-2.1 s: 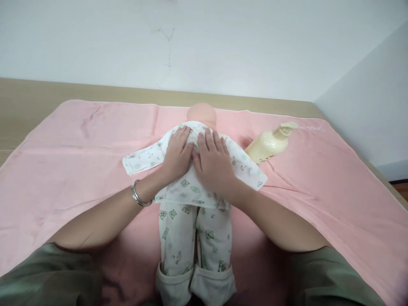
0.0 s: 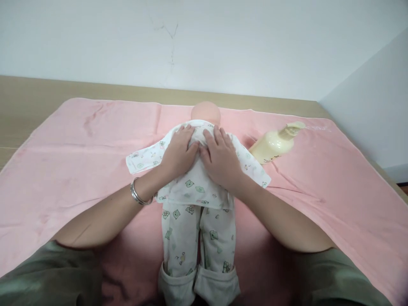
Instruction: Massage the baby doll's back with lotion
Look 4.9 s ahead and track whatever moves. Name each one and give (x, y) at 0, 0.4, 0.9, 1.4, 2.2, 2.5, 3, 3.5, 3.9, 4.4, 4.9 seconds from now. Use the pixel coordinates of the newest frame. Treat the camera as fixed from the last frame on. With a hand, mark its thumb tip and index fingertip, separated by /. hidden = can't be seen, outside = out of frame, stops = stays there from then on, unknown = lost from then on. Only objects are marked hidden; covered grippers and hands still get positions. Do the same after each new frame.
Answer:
left hand: (196, 141)/(194, 128) (199, 148)/(199, 133) (195, 139)/(191, 127) (200, 151)/(199, 135) (201, 151)/(199, 142) (195, 139)/(194, 131) (201, 150)/(199, 142) (196, 142)/(194, 129) stops
right hand: (201, 148)/(202, 132) (205, 144)/(207, 127) (201, 157)/(200, 139) (207, 143)/(213, 127) (205, 142)/(210, 132) (201, 151)/(208, 139) (208, 141)/(213, 132) (205, 149)/(206, 136) (205, 143)/(211, 126) (206, 143)/(209, 127) unknown

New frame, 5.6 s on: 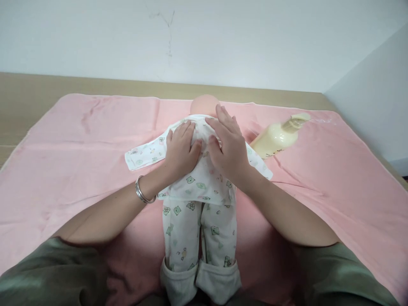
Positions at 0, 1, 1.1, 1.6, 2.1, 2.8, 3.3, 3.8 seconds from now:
right hand: (213, 137)/(200, 121) (208, 139)/(197, 122) (202, 142)/(193, 129) (199, 143)/(192, 128) (219, 162)/(205, 145) (308, 80)/(291, 62) (265, 92)/(255, 108) (261, 93)/(257, 99)

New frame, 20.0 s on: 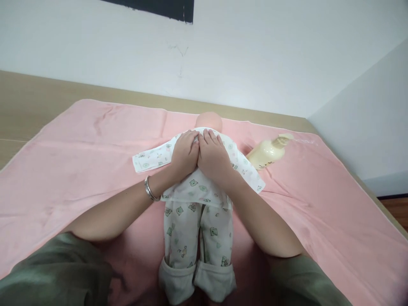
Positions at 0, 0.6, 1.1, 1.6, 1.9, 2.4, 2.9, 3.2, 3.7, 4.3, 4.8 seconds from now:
left hand: (196, 140)/(203, 136) (194, 140)/(199, 135) (190, 138)/(198, 136) stops
right hand: (201, 148)/(198, 134) (205, 147)/(205, 133) (202, 150)/(198, 136) (195, 159)/(187, 146) (204, 148)/(216, 133) (205, 146)/(204, 132) (201, 152)/(195, 140) (206, 146)/(208, 132) (205, 147)/(203, 132) (208, 143)/(211, 129) (203, 151)/(205, 136)

